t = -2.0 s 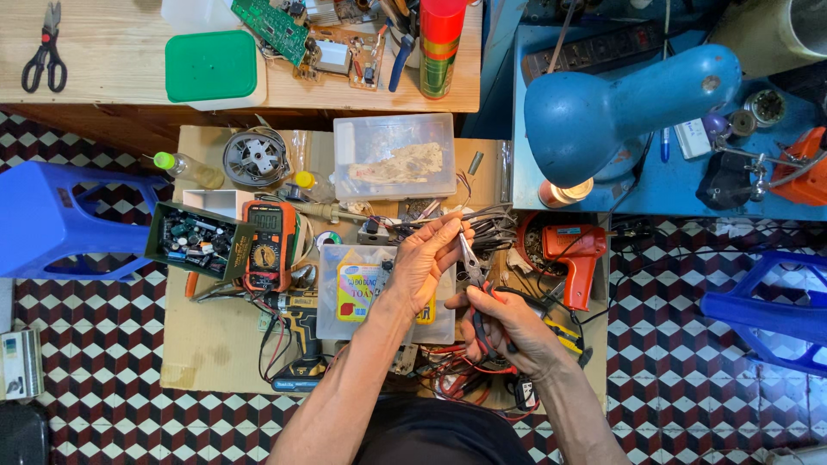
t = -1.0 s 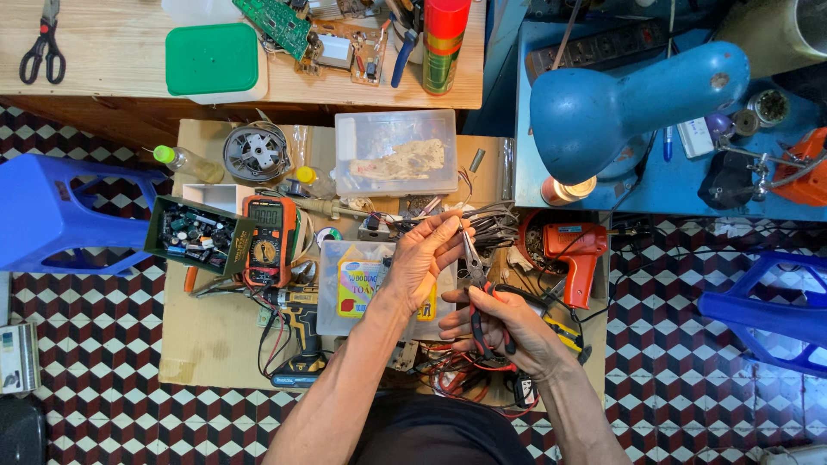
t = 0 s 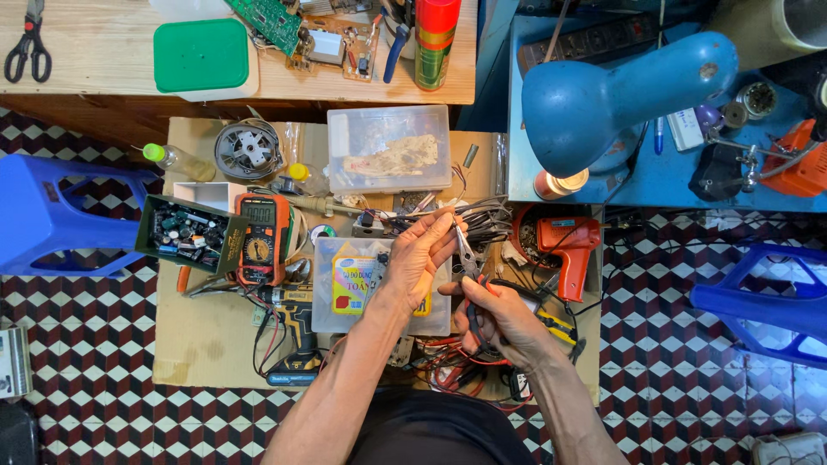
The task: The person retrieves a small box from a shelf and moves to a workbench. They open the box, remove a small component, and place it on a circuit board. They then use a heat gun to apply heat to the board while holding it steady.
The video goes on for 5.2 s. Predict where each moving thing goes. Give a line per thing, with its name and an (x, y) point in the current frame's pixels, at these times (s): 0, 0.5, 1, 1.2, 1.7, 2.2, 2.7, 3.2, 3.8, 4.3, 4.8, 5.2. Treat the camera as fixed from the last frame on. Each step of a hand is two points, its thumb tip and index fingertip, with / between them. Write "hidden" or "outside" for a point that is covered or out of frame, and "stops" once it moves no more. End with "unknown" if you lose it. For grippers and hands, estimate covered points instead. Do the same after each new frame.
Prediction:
red-handled needle-nose pliers: (472, 280) (518, 247) hidden hidden hidden hidden hidden hidden hidden hidden hidden hidden
small black electronic component: (456, 222) (355, 234) (438, 322) (418, 343) (416, 335) (408, 328) (430, 295) (490, 295) (494, 295) (472, 299) (451, 309) (453, 309)
green and beige circuit board with wires: (397, 349) (397, 349) (397, 349) (397, 349) (380, 312) (384, 304) (407, 292) (436, 282) (436, 279) (416, 274) (405, 274) (403, 280)
left hand: (443, 219)/(449, 212) (350, 249)/(354, 238) (416, 350)/(400, 314) (417, 363)/(409, 327) (347, 322)/(340, 300) (362, 305)/(371, 292) (380, 301)/(392, 279) (408, 278)/(428, 264) (406, 277)/(427, 261) (383, 277)/(397, 259) (373, 283)/(383, 262) (375, 289)/(384, 268)
right hand: (469, 278)/(442, 290) (511, 259)/(516, 276) (458, 326)/(448, 316) (427, 350)/(420, 334) (424, 340)/(423, 321) (406, 335)/(418, 307) (435, 318)/(437, 292) (498, 302)/(497, 283) (508, 303)/(505, 294) (479, 308)/(474, 298) (462, 315)/(454, 306) (467, 314)/(457, 309)

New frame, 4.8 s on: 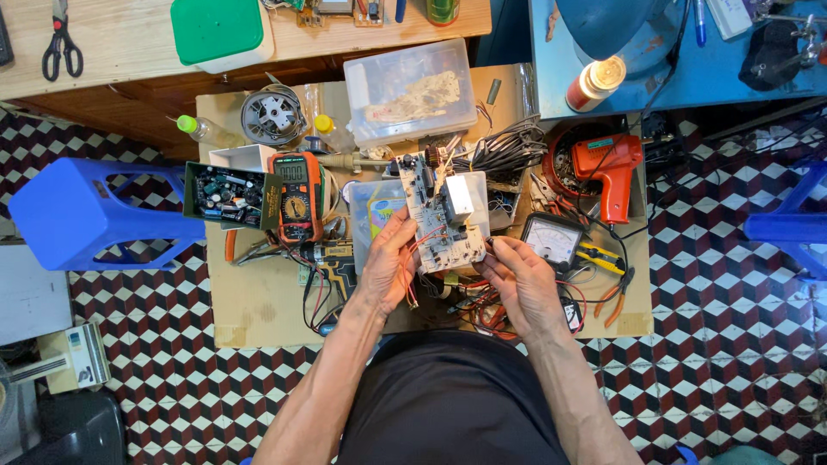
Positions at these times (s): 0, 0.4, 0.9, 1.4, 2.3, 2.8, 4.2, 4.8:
small black electronic component: (491, 242) (494, 242) (491, 250) (490, 255) (451, 208) stops
green and beige circuit board with wires: (442, 212) (440, 219) (439, 223) (442, 228) (443, 246) (440, 245) stops
left hand: (411, 222)/(419, 202) (414, 228)/(420, 210) (418, 238)/(422, 219) (419, 242)/(425, 223) (421, 256)/(421, 229) (424, 226)/(423, 221) stops
right hand: (503, 244)/(494, 240) (508, 244)/(498, 243) (503, 251)/(494, 251) (503, 255)/(492, 255) (459, 210)/(459, 205) (459, 211)/(456, 207) (463, 210)/(457, 207) (460, 216)/(458, 207)

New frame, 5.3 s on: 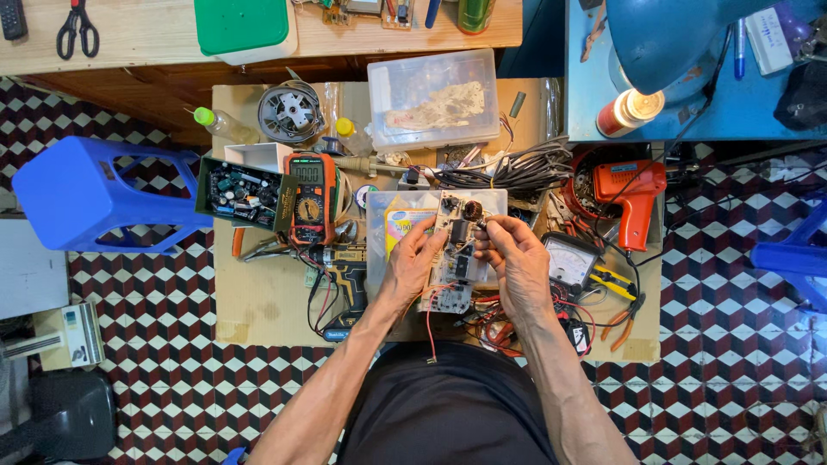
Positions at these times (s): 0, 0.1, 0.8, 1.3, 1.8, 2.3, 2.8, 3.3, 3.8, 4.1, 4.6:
small black electronic component: (482, 223) (487, 222) (576, 198) (574, 191) (571, 191) (564, 196) (485, 208) (480, 205) (472, 209) (464, 207) (465, 209)
green and beige circuit board with wires: (454, 253) (457, 252) (524, 236) (530, 229) (531, 228) (522, 231) (470, 245) (476, 250) (478, 254) (473, 255) (470, 257)
left hand: (442, 235)/(441, 219) (445, 232)/(447, 217) (511, 206)/(521, 191) (520, 199)/(529, 187) (521, 199)/(529, 185) (515, 205)/(522, 188) (466, 229)/(461, 204) (461, 235)/(452, 214) (464, 240)/(456, 217) stops
right hand: (495, 226)/(489, 222) (501, 224)/(494, 219) (589, 204)/(583, 199) (591, 196)/(583, 193) (585, 197)/(577, 194) (578, 200)/(568, 198) (494, 213)/(487, 213) (487, 208)/(485, 205) (478, 212)/(480, 207) (473, 209)/(476, 206) (471, 211)/(475, 206)

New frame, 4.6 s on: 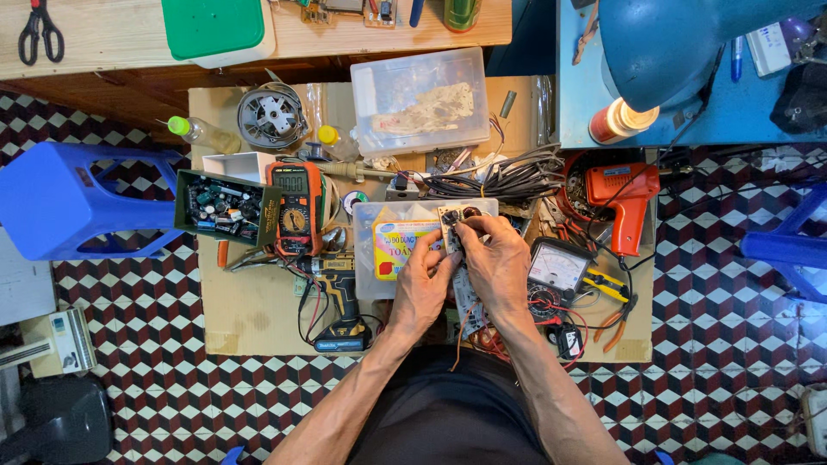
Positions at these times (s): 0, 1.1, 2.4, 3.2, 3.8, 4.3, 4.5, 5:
left hand: (455, 257)/(444, 231) (454, 256)/(443, 230) (460, 268)/(453, 238) (460, 268)/(454, 238) (460, 269)/(455, 237) stops
right hand: (461, 227)/(465, 221) (458, 229)/(462, 222) (472, 243)/(474, 234) (472, 244)/(476, 235) (471, 241)/(475, 234) (470, 240)/(474, 232) (469, 241)/(473, 231) (468, 257)/(476, 239)

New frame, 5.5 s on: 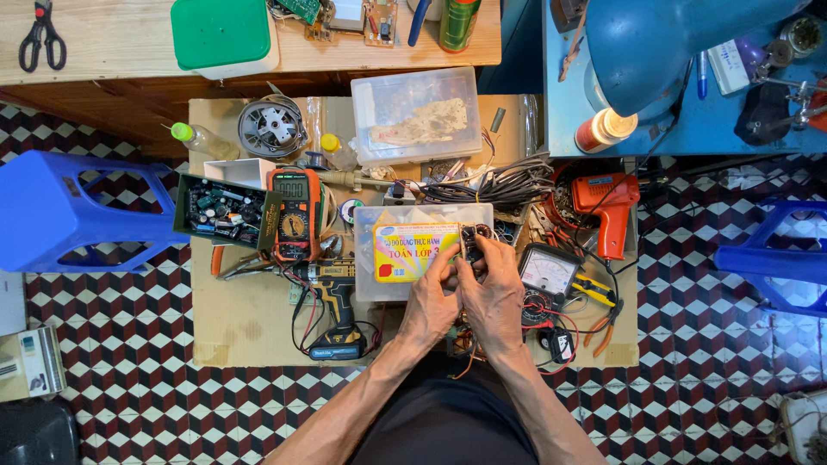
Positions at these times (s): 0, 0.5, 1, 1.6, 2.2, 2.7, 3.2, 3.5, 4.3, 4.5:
green and beige circuit board with wires: (464, 284) (474, 284) (495, 283) (462, 282) (451, 276) (452, 283) (453, 278) (457, 277) (451, 285) (451, 283)
left hand: (468, 282)/(459, 243) (472, 275)/(461, 236) (490, 269)/(469, 235) (470, 241)/(484, 235) (457, 244)/(459, 217) (454, 248)/(461, 230) (461, 253)/(460, 230) (463, 254)/(461, 232) (445, 246)/(448, 236) (437, 243)/(444, 239)
right hand: (460, 263)/(479, 236) (478, 254)/(496, 230) (516, 261)/(532, 237) (502, 254)/(505, 232) (486, 249)/(485, 227) (480, 254)/(480, 229) (480, 254)/(481, 226) (481, 253)/(485, 224) (607, 235)/(646, 215) (595, 230)/(631, 211)

